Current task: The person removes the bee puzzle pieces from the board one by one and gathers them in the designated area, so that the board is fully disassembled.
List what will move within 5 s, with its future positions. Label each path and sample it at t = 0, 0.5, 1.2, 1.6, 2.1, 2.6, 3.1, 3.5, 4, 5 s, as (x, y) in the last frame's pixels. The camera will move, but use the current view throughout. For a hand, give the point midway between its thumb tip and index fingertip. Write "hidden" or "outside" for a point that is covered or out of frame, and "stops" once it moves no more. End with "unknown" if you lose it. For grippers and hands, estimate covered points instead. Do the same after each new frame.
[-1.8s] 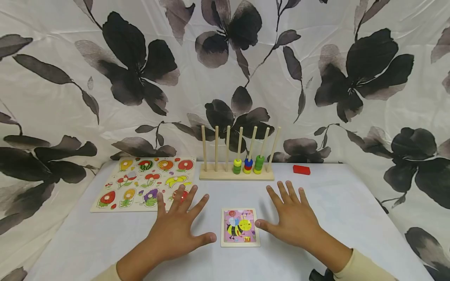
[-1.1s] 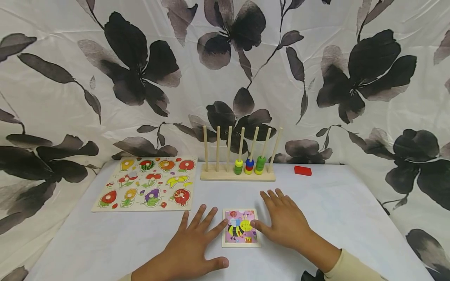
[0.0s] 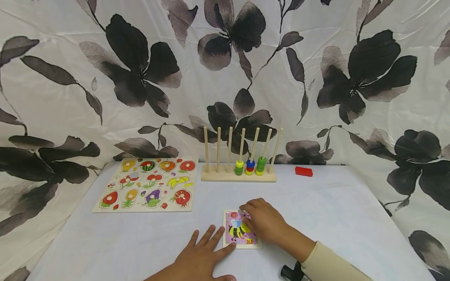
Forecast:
pink jigsaw corner piece with red balloon: (232, 216) (232, 216) (231, 216) (231, 216) (232, 216) (232, 215) (231, 216) (229, 216) (228, 216) (249, 213)
right hand: (235, 214) (229, 215) (229, 215) (229, 216) (229, 216) (229, 216) (228, 215) (225, 216) (225, 214) (244, 212)

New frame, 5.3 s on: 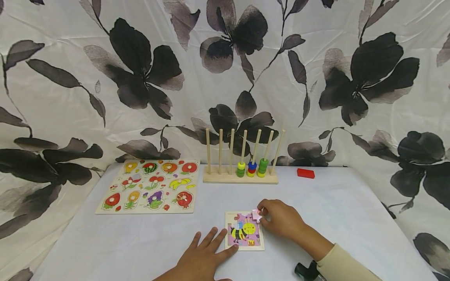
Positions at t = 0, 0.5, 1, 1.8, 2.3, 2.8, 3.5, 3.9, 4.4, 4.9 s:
pink jigsaw corner piece with red balloon: (257, 215) (266, 214) (273, 216) (281, 216) (282, 216) (283, 217) hidden hidden hidden hidden
right hand: (252, 215) (260, 214) (268, 216) (277, 217) (277, 217) (277, 217) (263, 214) (254, 214) (245, 216) (239, 217)

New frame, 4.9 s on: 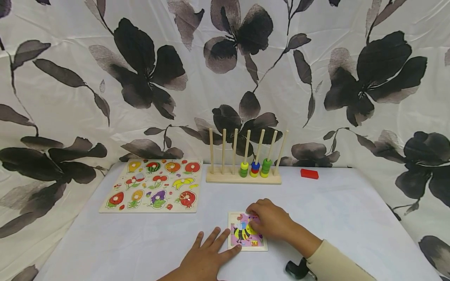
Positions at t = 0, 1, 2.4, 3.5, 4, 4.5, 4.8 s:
pink jigsaw edge piece with red tab: (245, 218) (244, 218) (244, 218) (253, 220) (260, 219) (268, 218) (272, 219)
right hand: (242, 218) (241, 219) (240, 218) (250, 220) (256, 220) (265, 219) (269, 218)

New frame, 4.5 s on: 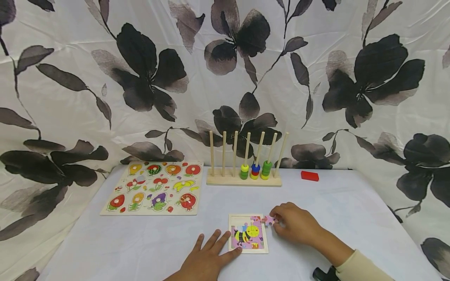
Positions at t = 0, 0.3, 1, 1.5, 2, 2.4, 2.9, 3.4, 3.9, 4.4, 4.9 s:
pink jigsaw edge piece with red tab: (269, 220) (273, 220) (285, 219) (293, 218) (298, 219) stops
right hand: (266, 221) (270, 220) (282, 219) (288, 219) (294, 220) (295, 221) (295, 220) (290, 217) (276, 218) (261, 220) (249, 223)

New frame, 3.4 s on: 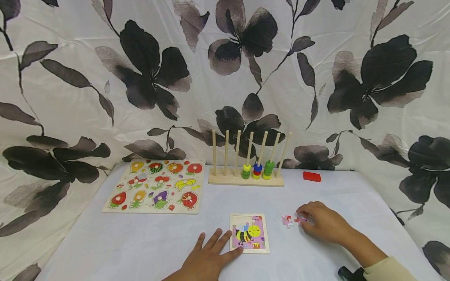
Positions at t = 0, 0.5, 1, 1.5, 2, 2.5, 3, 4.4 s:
pink jigsaw corner piece with yellow tab: (257, 221) (257, 221) (257, 221) (257, 221) (257, 222) (257, 223) (258, 222) (271, 219)
right hand: (291, 218) (277, 218) (262, 221) (250, 223) (246, 225) (246, 225) (247, 225) (264, 218)

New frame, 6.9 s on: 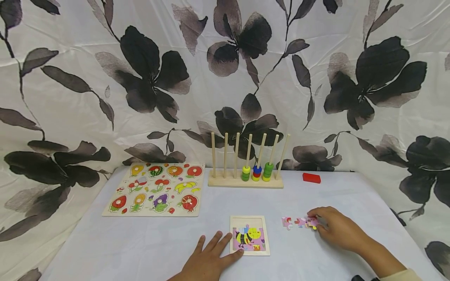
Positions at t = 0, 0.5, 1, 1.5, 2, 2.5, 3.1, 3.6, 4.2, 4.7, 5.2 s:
right hand: (304, 220) (308, 222) (308, 222) (308, 221) (293, 219) (275, 221) (259, 223) (250, 225) (240, 230) (237, 231) (235, 232)

